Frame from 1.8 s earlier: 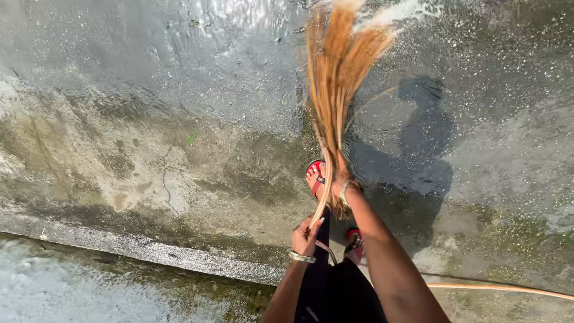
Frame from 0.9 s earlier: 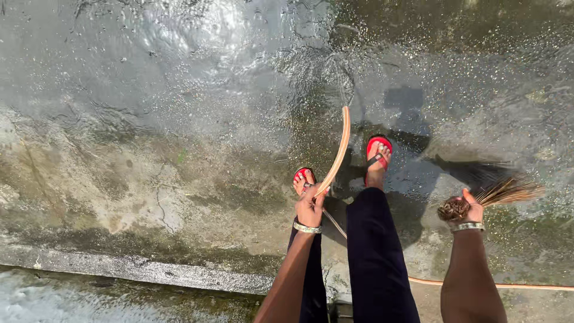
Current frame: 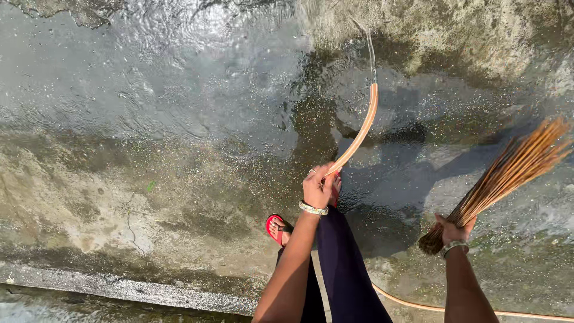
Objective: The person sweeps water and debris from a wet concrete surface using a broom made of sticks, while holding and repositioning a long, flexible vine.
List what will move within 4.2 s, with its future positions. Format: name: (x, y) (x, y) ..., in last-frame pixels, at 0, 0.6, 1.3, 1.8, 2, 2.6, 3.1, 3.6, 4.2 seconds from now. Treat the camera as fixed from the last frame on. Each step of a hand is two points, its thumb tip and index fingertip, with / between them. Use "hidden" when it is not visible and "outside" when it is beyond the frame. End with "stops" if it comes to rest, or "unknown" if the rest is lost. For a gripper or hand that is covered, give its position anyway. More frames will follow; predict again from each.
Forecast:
brown stick broom: (493, 187) (247, 156) (503, 193) (295, 87) (295, 88) outside (538, 52) (465, 46) (209, 12)
long orange water hose: (361, 136) (370, 149) (435, 143) (403, 135) (411, 134) (543, 109) (492, 64) outside (196, 20)
left hand: (332, 174)/(331, 165) (336, 180)/(337, 171) (392, 161)/(396, 155) (359, 162)/(362, 153) (363, 161)/(367, 153) (489, 128)/(493, 120) (453, 98)/(453, 88) (334, 34)/(331, 26) (210, 73)/(207, 70)
right hand: (437, 206)/(460, 202) (310, 180)/(312, 163) (467, 186)/(461, 188) (331, 134)/(341, 113) (358, 149)/(370, 121) (515, 218)/(539, 221) (498, 97)/(500, 93) (435, 139)/(470, 104) (248, 86)/(245, 43)

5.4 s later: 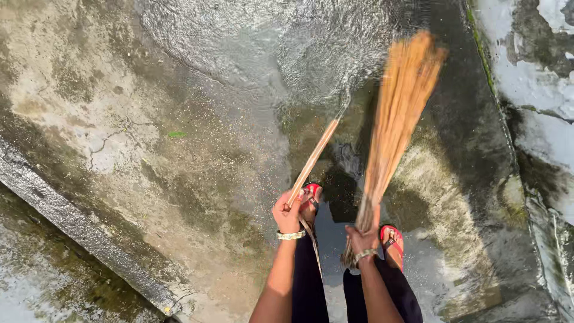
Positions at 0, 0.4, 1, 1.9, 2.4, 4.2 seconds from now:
brown stick broom: (387, 148) (355, 85) (320, 67) (307, 282) (337, 97) (404, 194)
long orange water hose: (312, 161) (312, 147) (317, 141) (336, 271) (359, 236) (374, 244)
left hand: (300, 197)/(298, 192) (311, 189)/(309, 184) (331, 174)/(330, 173) (362, 279)/(372, 276) (390, 244)/(402, 241) (407, 241)/(418, 232)
right hand: (347, 226)/(378, 205) (335, 146)/(336, 138) (342, 148)/(343, 127) (386, 237)/(355, 246) (423, 56)/(396, 56) outside

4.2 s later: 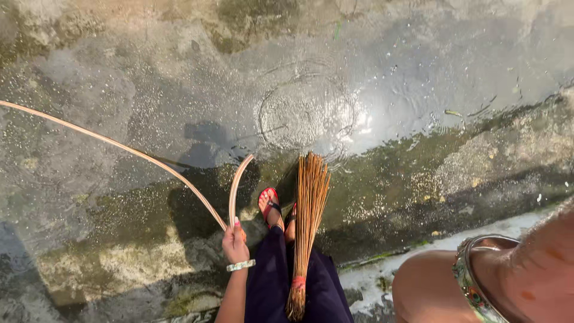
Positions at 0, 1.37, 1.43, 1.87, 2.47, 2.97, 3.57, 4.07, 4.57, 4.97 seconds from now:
brown stick broom: (306, 229) (306, 229) (306, 229) (306, 229) (306, 229) (308, 221) (331, 112) (221, 131) (385, 77) (181, 125)
long orange water hose: (233, 193) (242, 193) (241, 191) (242, 197) (235, 188) (207, 211) (202, 174) (182, 144) (170, 130) (148, 144)
left hand: (238, 221)/(245, 231) (248, 220)/(254, 226) (248, 223)/(255, 227) (247, 226)/(254, 228) (242, 217)/(250, 222) (218, 240)/(228, 245) (212, 200)/(223, 207) (188, 170)/(199, 180) (185, 151)/(192, 163) (171, 168)/(184, 173)

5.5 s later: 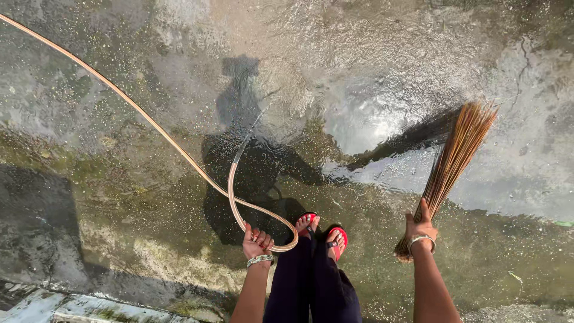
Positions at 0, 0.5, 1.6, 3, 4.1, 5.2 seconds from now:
brown stick broom: (444, 179) (262, 132) (282, 50) (436, 74) (334, 77) (369, 104)
long orange water hose: (231, 196) (234, 176) (237, 27) outside (332, 77) (382, 16)
left hand: (243, 225)/(253, 240) (247, 203)/(257, 219) (241, 63)/(244, 82) (361, 45)/(365, 69) (324, 107)/(321, 123) (368, 49)/(362, 69)
right hand: (408, 215)/(421, 199) (305, 157)/(289, 151) (315, 90)/(304, 79) (414, 149)/(424, 129) (338, 151)/(339, 136) (379, 131)/(385, 129)

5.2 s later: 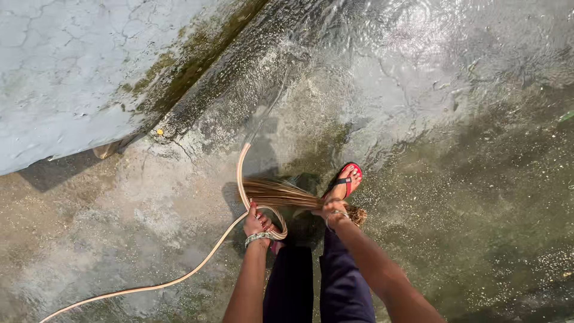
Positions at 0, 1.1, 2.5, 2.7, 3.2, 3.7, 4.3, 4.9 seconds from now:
brown stick broom: (296, 197) (435, 83) (410, 171) (360, 280) (341, 101) (438, 119) (450, 50) (337, 240)
long orange water hose: (239, 178) outside (386, 54) (369, 88) (354, 48) (390, 34) (420, 41) (419, 130)
left hand: (250, 203)/(257, 218) (323, 1)/(323, 28) (346, 61)/(338, 65) (332, 78)/(328, 76) (329, 13)/(326, 8) outside (406, 1)/outside (430, 102)/(427, 84)
right hand: (315, 214)/(321, 202) (454, 139)/(446, 127) (349, 205)/(384, 212) (288, 256)/(299, 269) (310, 62)/(299, 64) (353, 97)/(371, 121) (400, 37)/(407, 51) (335, 207)/(317, 203)

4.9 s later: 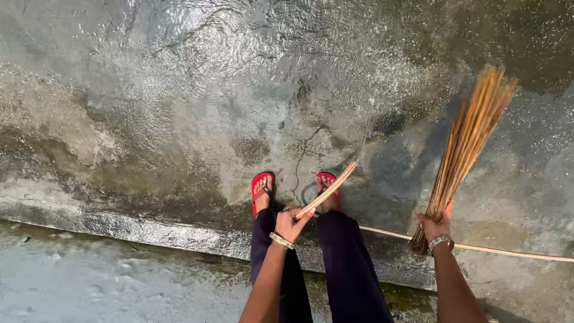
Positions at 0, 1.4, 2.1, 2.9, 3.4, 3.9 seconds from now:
brown stick broom: (457, 161) (315, 145) (304, 103) (367, 259) (381, 268) (296, 135)
long orange water hose: (327, 193) (354, 256) (320, 200) (301, 171) (291, 172) (250, 123)
left hand: (310, 212)/(302, 217) (305, 174)/(309, 180) (290, 172)/(293, 172) (290, 202)/(294, 196) (278, 195)/(279, 174) (244, 151)/(242, 158)
right hand: (425, 192)/(429, 198) (294, 242)/(323, 206) (255, 215)/(279, 195) outside/(348, 321) (354, 310)/(378, 297) (273, 180)/(286, 163)

